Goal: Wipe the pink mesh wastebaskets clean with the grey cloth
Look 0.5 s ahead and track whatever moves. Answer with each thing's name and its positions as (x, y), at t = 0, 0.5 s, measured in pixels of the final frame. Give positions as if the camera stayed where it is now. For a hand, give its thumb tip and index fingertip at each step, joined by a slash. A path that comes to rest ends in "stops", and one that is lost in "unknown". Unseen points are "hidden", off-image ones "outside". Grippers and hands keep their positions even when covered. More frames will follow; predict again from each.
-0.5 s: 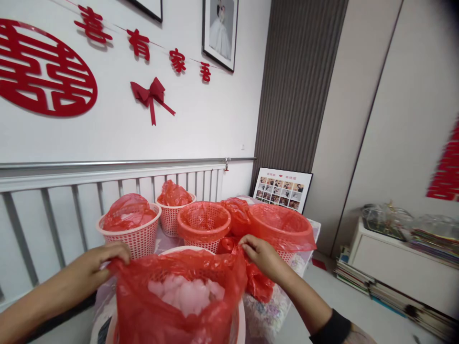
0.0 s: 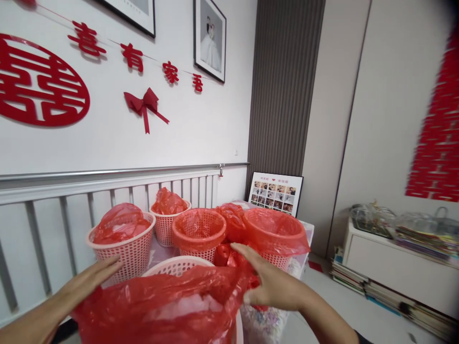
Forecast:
red plastic bag with white stuffing: (169, 308) (183, 305)
right hand: (243, 297)/(232, 243) (224, 297)/(219, 294)

